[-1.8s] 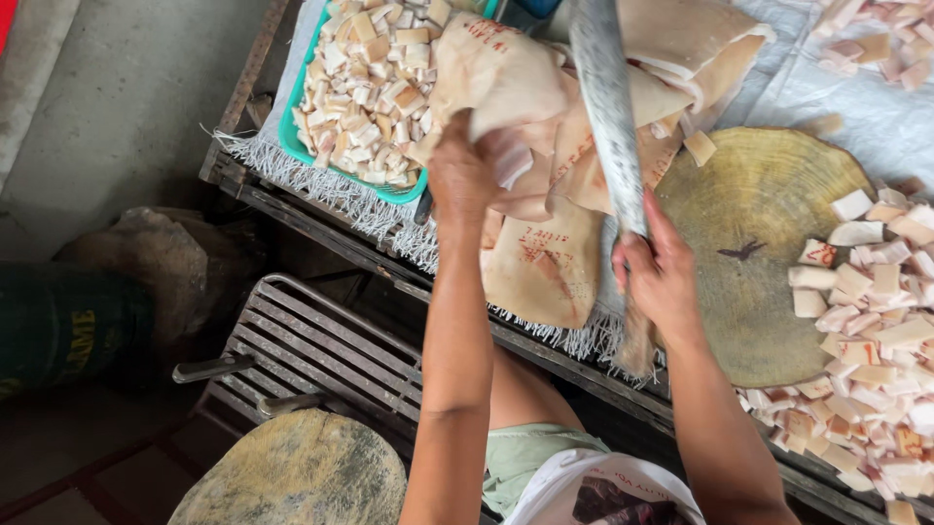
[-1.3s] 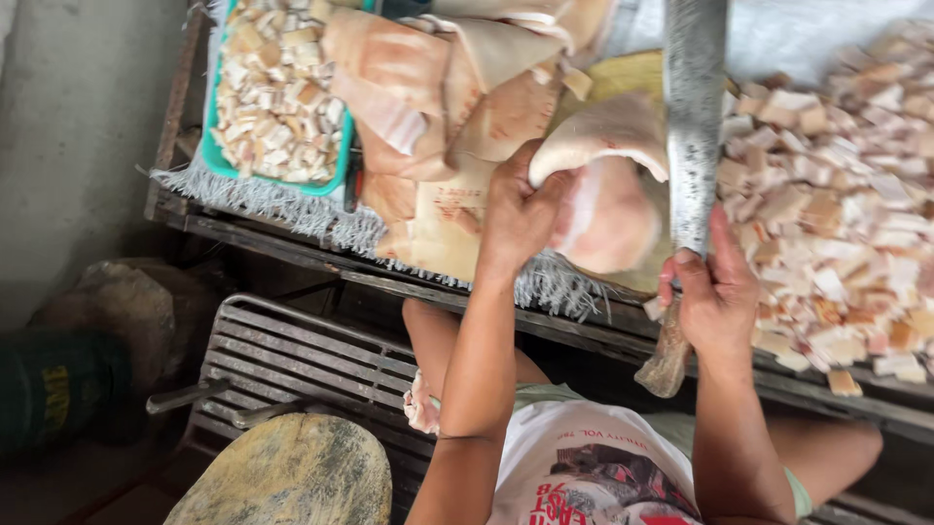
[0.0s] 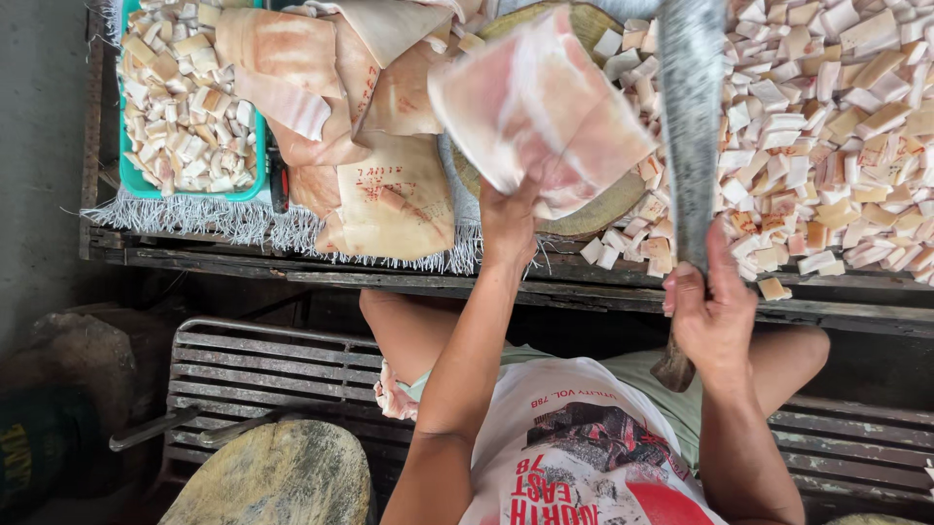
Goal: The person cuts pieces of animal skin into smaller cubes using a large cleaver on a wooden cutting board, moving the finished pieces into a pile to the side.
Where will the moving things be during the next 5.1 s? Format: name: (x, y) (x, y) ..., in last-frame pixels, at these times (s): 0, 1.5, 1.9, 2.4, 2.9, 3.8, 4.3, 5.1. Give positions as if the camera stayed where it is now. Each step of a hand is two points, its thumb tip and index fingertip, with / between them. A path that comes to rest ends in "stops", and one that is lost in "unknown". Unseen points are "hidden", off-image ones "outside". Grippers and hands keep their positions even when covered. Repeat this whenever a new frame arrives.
large cleaver with wooden handle: (692, 168) (581, 217) (617, 187) (584, 203) (677, 200) (573, 219) (599, 194) (608, 208)
folded slab of pork skin: (540, 114) (533, 169) (528, 163) (533, 164) (533, 168) (535, 177) (539, 158) (533, 174)
left hand: (539, 168)/(518, 144) (534, 229)/(501, 203) (541, 226)/(504, 208) (540, 221)/(505, 201) (537, 232)/(512, 219) (537, 237)/(515, 209) (549, 215)/(520, 198) (535, 237)/(518, 212)
right hand: (685, 273)/(717, 224) (647, 313)/(643, 267) (663, 308)/(674, 272) (635, 308)/(633, 267) (677, 327)/(704, 301) (634, 319)/(630, 278) (651, 298)/(652, 257) (655, 318)/(659, 275)

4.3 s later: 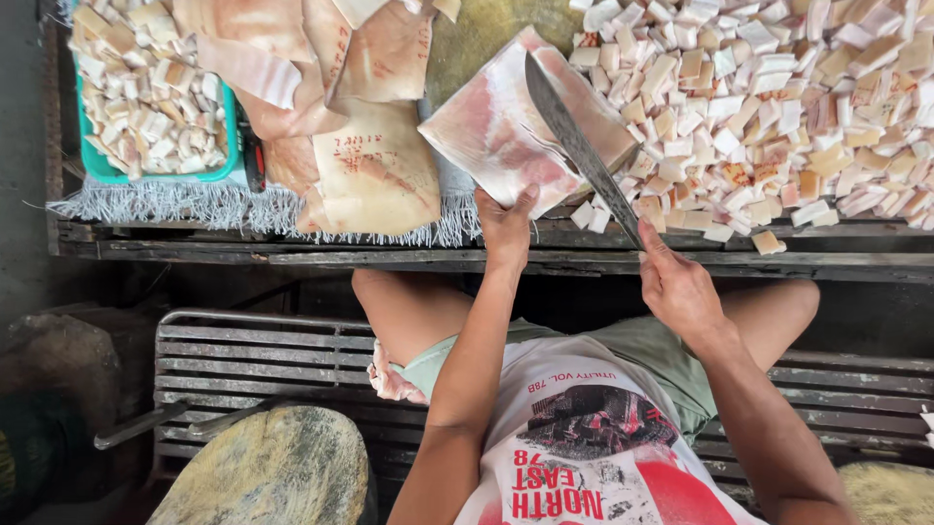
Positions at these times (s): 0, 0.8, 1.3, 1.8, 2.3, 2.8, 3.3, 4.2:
large cleaver with wooden handle: (587, 157) (596, 172) (559, 143) (568, 155) (534, 146) (536, 150) (605, 145) (662, 130)
folded slab of pork skin: (522, 125) (517, 143) (512, 154) (497, 167) (489, 184) (493, 192) (501, 158) (537, 52)
left hand: (536, 184)/(505, 169) (523, 208)/(504, 183) (523, 217)/(508, 188) (507, 221)/(497, 191) (505, 239)/(493, 206) (506, 241)/(497, 205) (490, 178)/(480, 131) (531, 85)/(529, 72)
right hand: (644, 262)/(644, 219) (649, 282)/(652, 237) (618, 255)/(621, 211) (632, 267)/(627, 222) (591, 249)/(587, 202) (595, 247)/(595, 206) (620, 252)/(637, 207) (654, 232)/(678, 186)

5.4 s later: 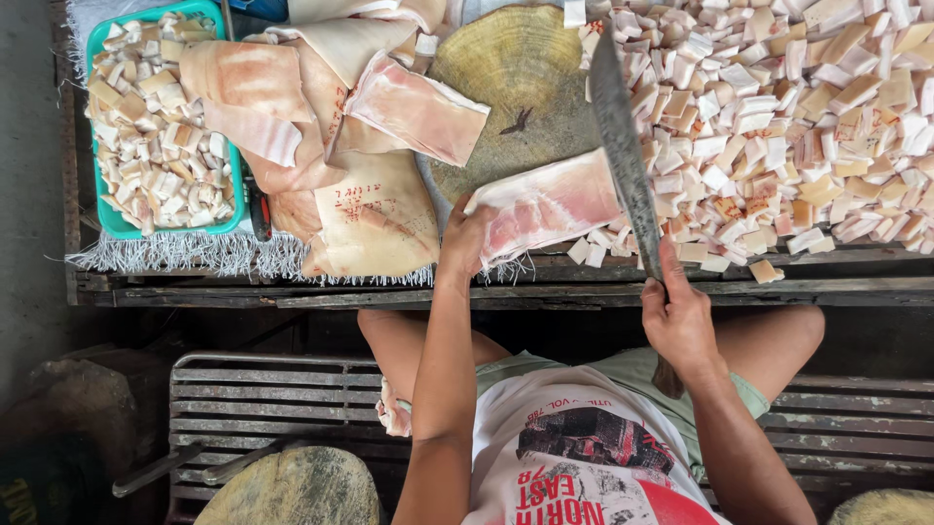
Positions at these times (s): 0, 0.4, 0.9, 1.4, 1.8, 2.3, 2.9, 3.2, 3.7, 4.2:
large cleaver with wooden handle: (628, 172) (586, 168) (846, 195) (593, 181) (699, 158) (619, 159) (632, 142) (572, 185) (614, 156) (601, 144)
left hand: (495, 209)/(484, 188) (488, 213)/(482, 195) (489, 228)/(481, 203) (501, 218)/(499, 190) (499, 214)/(495, 185) (499, 211)/(492, 185) (517, 224)/(504, 194) (515, 223)/(501, 190) (535, 207)/(518, 175) (506, 211)/(497, 189)
right hand: (652, 285)/(669, 238) (629, 299)/(634, 250) (746, 316)/(825, 307) (642, 292)/(640, 240) (694, 293)/(733, 260) (651, 285)/(662, 235) (677, 293)/(700, 253) (626, 293)/(622, 249) (650, 278)/(659, 233) (659, 290)/(672, 252)

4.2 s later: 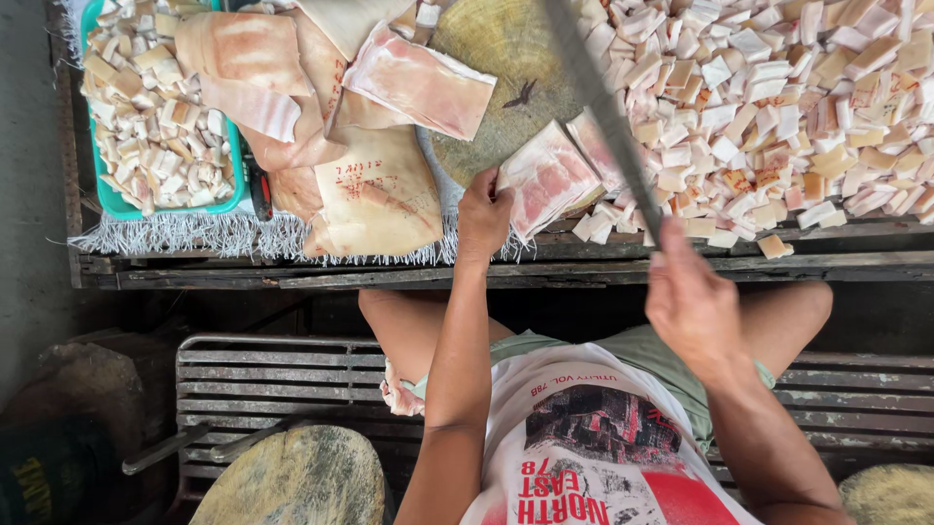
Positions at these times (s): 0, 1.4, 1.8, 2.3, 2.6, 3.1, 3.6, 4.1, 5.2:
large cleaver with wooden handle: (606, 117) (800, 133) (577, 146) (549, 157) (789, 122) (590, 159) (667, 125) (649, 131) (536, 45)
bunch of pork skin strips: hidden hidden hidden hidden hidden (576, 160) (599, 125) (601, 118) (497, 61)
left hand: (507, 191)/(498, 169) (512, 181)/(505, 169) (520, 183)/(516, 172) (521, 175)/(510, 168) (507, 174)/(496, 165) (557, 177)/(535, 157) (624, 138)/(546, 116) (632, 135)/(555, 98) (510, 49)/(450, 30)
right hand: (663, 267)/(678, 226) (675, 271)/(688, 252) (631, 246)/(628, 210) (613, 262)/(609, 216) (705, 270)/(761, 256) (632, 264)/(635, 221) (695, 250)/(707, 207) (683, 252)/(691, 208) (601, 159)/(600, 110)

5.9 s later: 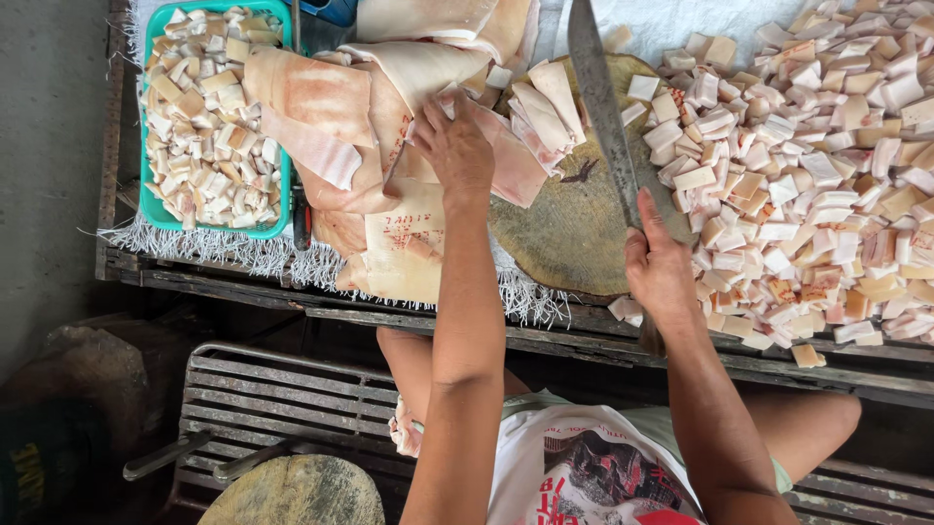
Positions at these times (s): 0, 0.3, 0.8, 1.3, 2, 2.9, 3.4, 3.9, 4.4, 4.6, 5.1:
large cleaver with wooden handle: (609, 124) (552, 130) (555, 131) (672, 195) (642, 243) (670, 253) (630, 255) (628, 256) (613, 261) (628, 248) (625, 258)
folded slab of pork skin: (499, 152) (501, 149) (500, 150) (584, 230) (577, 278) (575, 283) (592, 281) (578, 293) (589, 289) (592, 283) (585, 289)
left hand: (467, 126)/(451, 93) (481, 129)/(430, 90) (454, 110)/(450, 99) (576, 195)/(565, 183) (525, 277)/(526, 268) (531, 283)/(529, 270) (555, 292)/(546, 271) (548, 293)/(538, 272) (562, 293)/(548, 270) (559, 292)/(546, 274) (557, 292)/(550, 278)
right hand: (635, 235)/(645, 192) (587, 233)/(592, 193) (583, 233)/(591, 189) (676, 312)/(697, 259) (680, 381)/(687, 337) (694, 380)/(709, 337) (677, 377)/(687, 337) (674, 378)/(680, 333) (661, 380)/(667, 339) (679, 383)/(688, 345) (672, 375)/(676, 336)

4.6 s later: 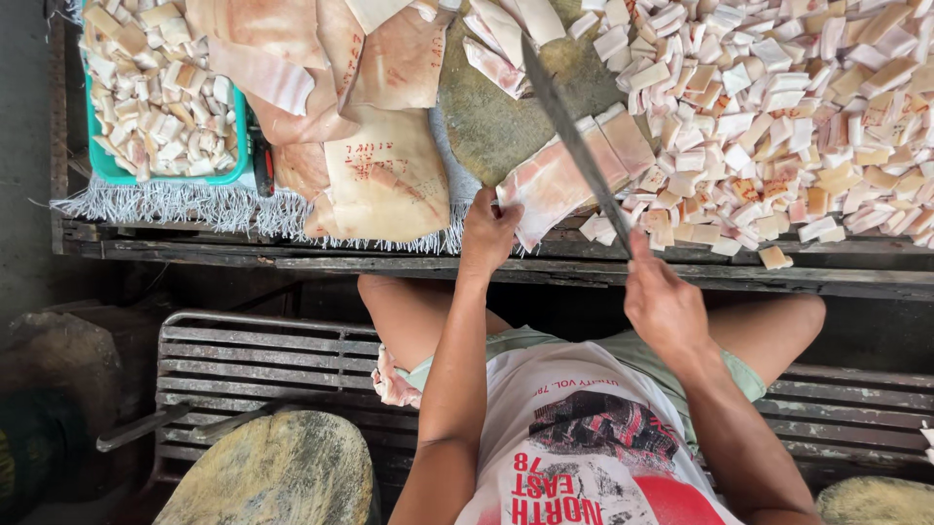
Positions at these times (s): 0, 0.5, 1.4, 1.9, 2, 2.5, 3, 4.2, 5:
large cleaver with wooden handle: (576, 146) (578, 164) (727, 131) (594, 150) (603, 142) (587, 121) (564, 175) (680, 123) (680, 84)
folded slab of pork skin: (547, 190) (542, 200) (555, 181) (547, 178) (555, 177) (551, 174) (547, 198) (623, 115) (551, 83)
left hand: (518, 208)/(505, 194) (518, 211)/(511, 200) (530, 192)/(516, 186) (534, 185)/(522, 178) (541, 179)/(529, 176) (528, 180)/(511, 172) (542, 192)/(520, 174) (634, 142)/(576, 84) (566, 88)/(506, 49)
right hand: (637, 276)/(640, 232) (633, 276)/(633, 234) (700, 274)/(738, 244) (643, 268)/(645, 221) (642, 265)/(651, 221) (651, 265)/(664, 223) (631, 269)/(626, 221) (680, 232)/(698, 188) (666, 197)/(694, 144)

